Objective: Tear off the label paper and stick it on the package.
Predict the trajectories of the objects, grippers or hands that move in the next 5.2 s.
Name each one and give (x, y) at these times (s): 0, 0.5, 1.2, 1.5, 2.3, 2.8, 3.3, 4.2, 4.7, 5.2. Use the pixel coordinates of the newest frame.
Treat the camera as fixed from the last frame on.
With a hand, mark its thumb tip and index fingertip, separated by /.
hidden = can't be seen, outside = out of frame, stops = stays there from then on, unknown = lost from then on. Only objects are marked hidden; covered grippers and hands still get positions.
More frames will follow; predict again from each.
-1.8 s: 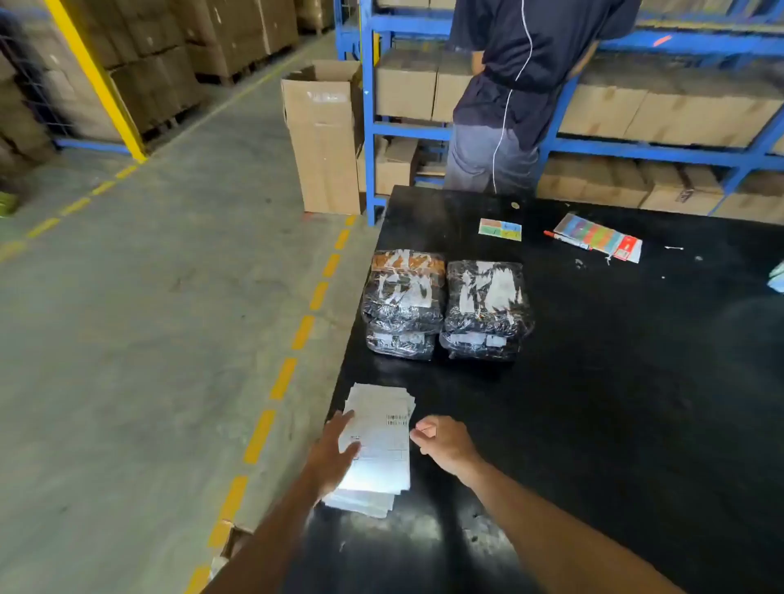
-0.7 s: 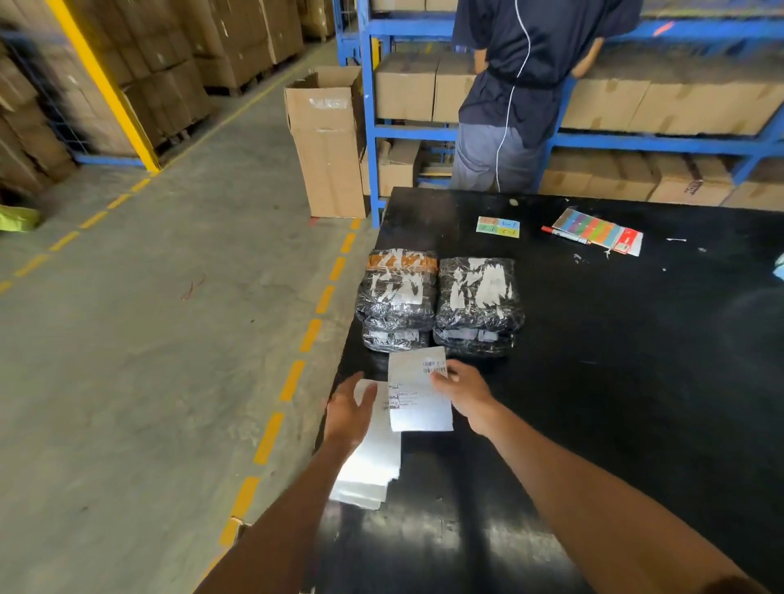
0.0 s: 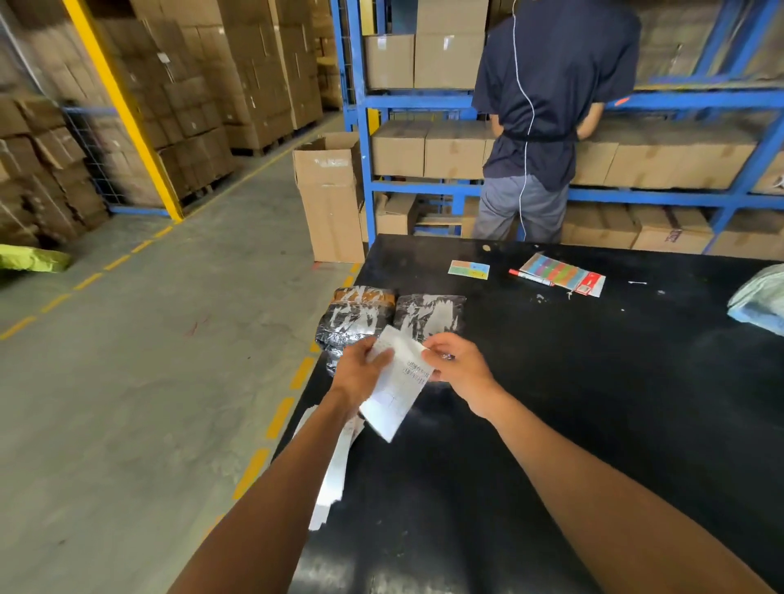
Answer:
white shipping label: (394, 382) (382, 353) (393, 328) (394, 327) (405, 316) (436, 314) (451, 266) (424, 278) (419, 269) (403, 272)
white label backing sheet: hidden hidden hidden hidden hidden hidden (436, 310) (442, 297) (442, 284) (453, 292)
left hand: (391, 350)/(393, 351) (395, 316)/(396, 326) (413, 293)/(411, 303) (415, 295)/(412, 303) (419, 284)/(418, 287) (423, 276)/(420, 279) (407, 270)/(413, 273) (389, 267)/(390, 270) (382, 266)/(389, 268) (361, 258)/(367, 263)
right hand: (423, 355)/(422, 349) (414, 330)/(410, 329) (425, 309)/(420, 310) (425, 309)/(419, 310) (423, 296)/(416, 300) (424, 289)/(419, 290) (436, 280)/(430, 283) (447, 297)/(437, 291) (460, 278)/(451, 276) (485, 309)/(471, 292)

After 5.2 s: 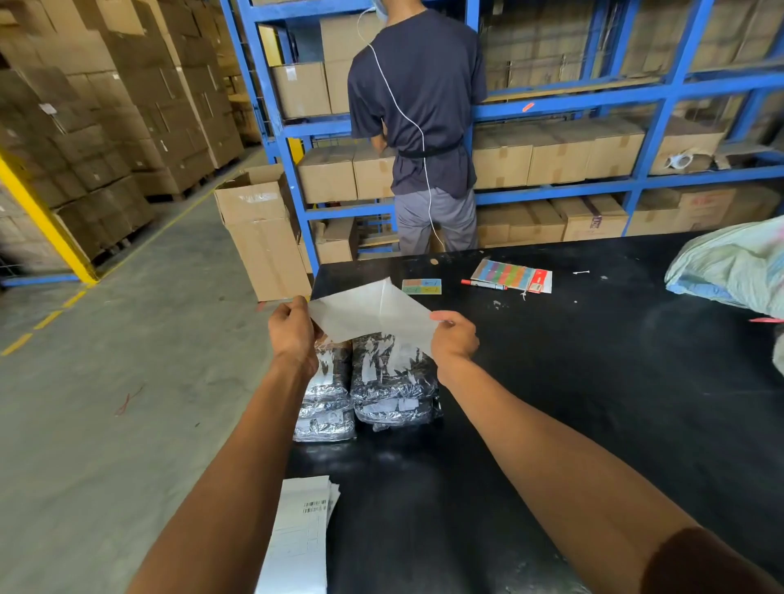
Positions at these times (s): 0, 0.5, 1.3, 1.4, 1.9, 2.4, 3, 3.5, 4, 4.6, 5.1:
white shipping label: (353, 310) (309, 319) (346, 350) (357, 339) (387, 316) (387, 336) (386, 340) (387, 342) (392, 347) stops
black plastic-wrapped package: (393, 365) (393, 365) (393, 365) (393, 365) (393, 365) (393, 365) (393, 365) (393, 365) (390, 348) stops
white label backing sheet: (412, 318) (407, 439) (372, 547) stops
left hand: (301, 302)/(309, 307) (285, 319)/(290, 319) (318, 345)/(326, 339) (327, 336)/(330, 333) (356, 322)/(361, 322) (364, 347)/(361, 343) (364, 359)/(363, 346) (378, 365)/(361, 338) (389, 350)/(393, 333) (392, 331)/(388, 317) (384, 350)/(367, 332)
right hand: (450, 333)/(431, 316) (428, 416)/(405, 418) (379, 367)/(388, 340) (383, 342)/(385, 340) (405, 321)/(403, 313) (407, 352)/(407, 335) (407, 356)/(402, 341) (410, 353)/(407, 335) (409, 337)/(429, 316) (414, 320)/(424, 332) (418, 334)/(426, 364)

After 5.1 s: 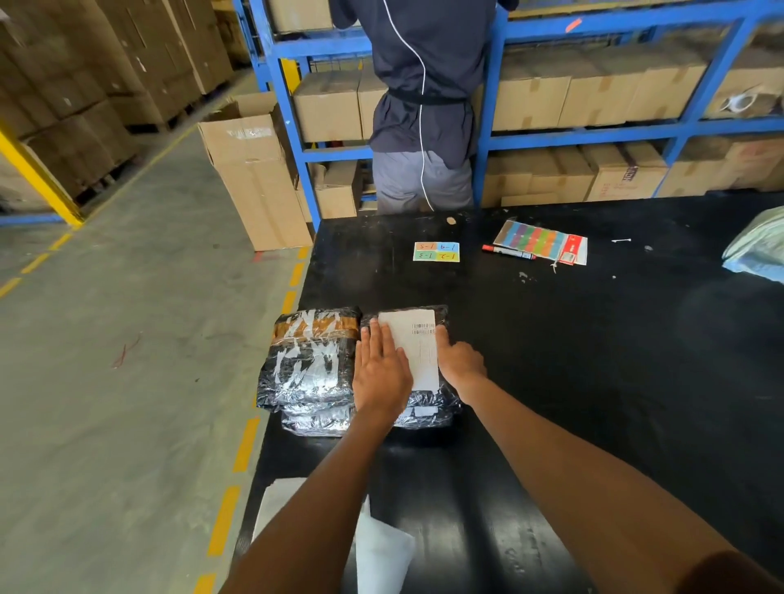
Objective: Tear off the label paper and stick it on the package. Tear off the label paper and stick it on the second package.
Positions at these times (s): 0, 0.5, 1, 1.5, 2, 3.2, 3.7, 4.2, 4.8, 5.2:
white shipping label: (412, 349) (425, 368) (541, 393) (549, 423) (540, 486) stops
white shipping label: hidden hidden hidden hidden (287, 547) (325, 528) (351, 421) (345, 385) (340, 384) (337, 388)
black plastic-wrapped package: (410, 358) (418, 364) (525, 392) (536, 428) (528, 480) stops
left hand: (400, 346)/(379, 321) (398, 357)/(380, 335) (435, 377)/(426, 348) (432, 388)/(423, 356) (384, 469)/(393, 434) (284, 531)/(276, 503) (344, 399)/(343, 387) (345, 334)/(346, 340) (359, 330)/(358, 343) (358, 331)/(356, 345)
right hand: (441, 326)/(447, 357) (426, 334)/(439, 357) (540, 375)/(542, 379) (556, 410)/(559, 414) (439, 465)/(431, 462) (345, 499)/(346, 490) (365, 379)/(364, 363) (371, 345)/(373, 338) (382, 335)/(373, 337) (380, 340)/(370, 342)

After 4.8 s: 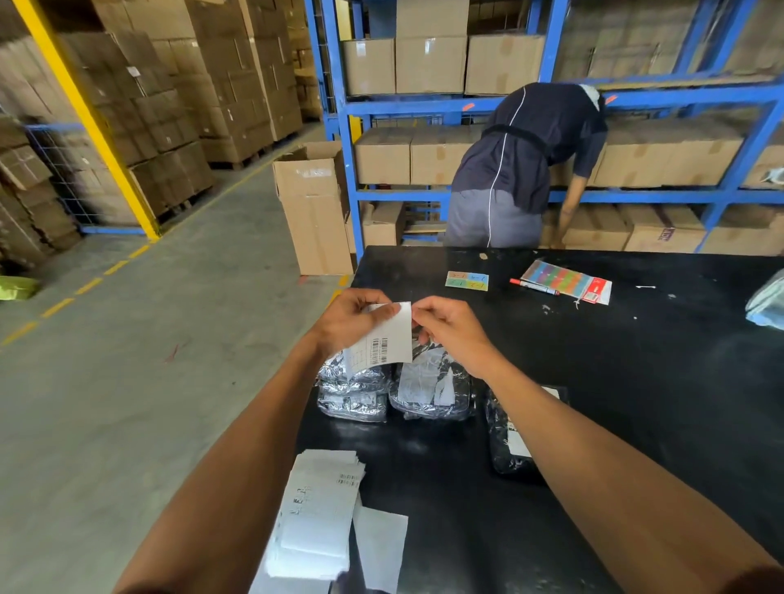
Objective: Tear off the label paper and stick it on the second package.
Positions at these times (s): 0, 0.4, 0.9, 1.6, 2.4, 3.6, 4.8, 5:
white shipping label: (380, 339) (377, 343) (377, 345) (376, 345) (424, 338) (411, 298) (371, 283) (387, 298)
white label backing sheet: hidden hidden hidden hidden hidden (424, 298) (422, 456) (382, 521)
left hand: (397, 306)/(395, 318) (396, 308)/(393, 319) (395, 310)/(391, 321) (395, 311)/(390, 321) (406, 298)/(402, 303) (397, 287)/(401, 289) (329, 301)/(322, 307) (339, 308)/(337, 312)
right hand: (414, 313)/(407, 315) (412, 317)/(404, 319) (411, 319)/(402, 324) (410, 319)/(402, 322) (409, 300)/(403, 309) (414, 280)/(412, 278) (450, 426)/(432, 437) (419, 479)/(400, 499)

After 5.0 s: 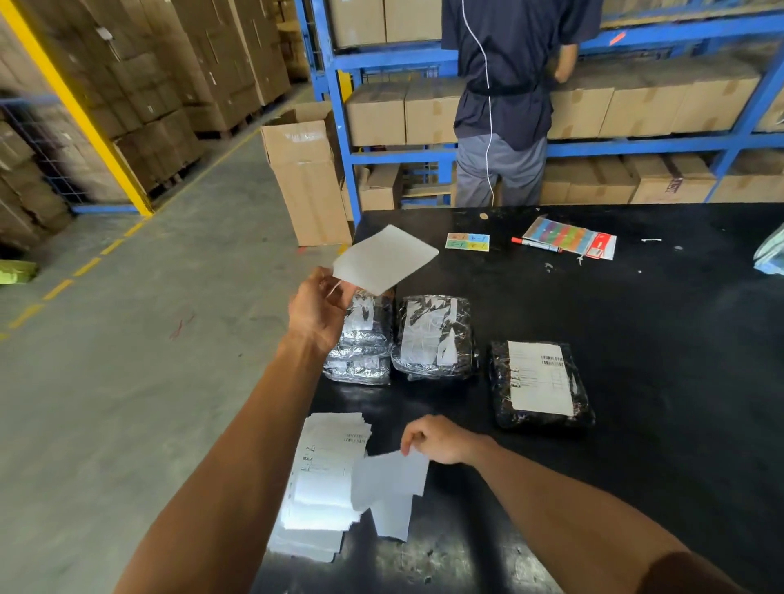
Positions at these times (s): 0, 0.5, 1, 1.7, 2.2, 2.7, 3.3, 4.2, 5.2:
white shipping label: (385, 258) (405, 286) (429, 280) (439, 311) (435, 323) (437, 321) (437, 324) (445, 337) (441, 326)
white label backing sheet: (390, 476) (478, 429) stops
left hand: (336, 271)/(334, 275) (363, 282)/(364, 282) (401, 282)/(402, 284) (416, 318)/(419, 321) (419, 324)/(416, 331) (432, 331)/(416, 328) (446, 342)/(444, 316) (438, 310)/(425, 289) (440, 328)/(418, 309)
right hand: (424, 437)/(406, 455) (421, 311)/(432, 277) (444, 285)/(441, 277) (455, 322)/(454, 308) (450, 330)/(450, 320) (450, 331)/(457, 317) (454, 316)/(457, 307) (465, 297)/(466, 308) (455, 313)/(470, 325)

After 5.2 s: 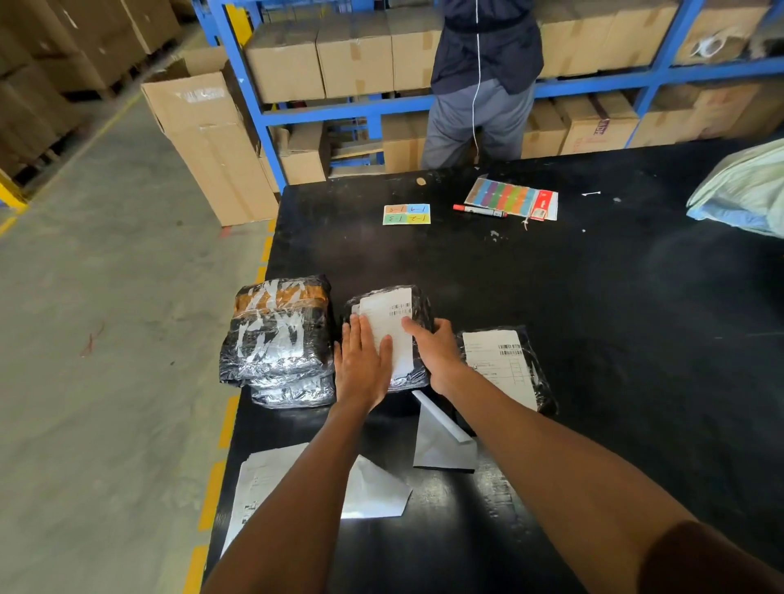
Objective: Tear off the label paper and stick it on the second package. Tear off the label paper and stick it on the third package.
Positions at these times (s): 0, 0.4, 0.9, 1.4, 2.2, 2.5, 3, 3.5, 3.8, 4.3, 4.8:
white shipping label: (387, 331) (493, 342) (496, 352) (512, 354) (506, 348) stops
white shipping label: hidden hidden hidden (273, 520) (293, 512) (297, 449) (324, 366) (319, 337) (316, 346) (308, 354) (305, 353)
black plastic-wrapped package: (388, 338) (487, 349) (490, 358) (503, 360) (496, 365) stops
left hand: (386, 336)/(359, 315) (403, 380)/(389, 343) (400, 390)/(390, 348) (353, 420)/(361, 402) (251, 520)/(245, 490) (251, 447)/(262, 445) (310, 333)/(309, 327) (312, 275)/(317, 292) (322, 286)/(327, 302) (319, 291)/(322, 310) (320, 291)/(321, 311)
right hand: (401, 318)/(420, 325) (520, 321)/(522, 338) (519, 330)/(517, 347) (454, 364)/(458, 348) (302, 485)/(314, 483) (312, 424)/(305, 411) (345, 333)/(343, 323) (338, 311)/(334, 312) (348, 297)/(338, 301) (343, 307)/(335, 315) (342, 306)/(335, 311)

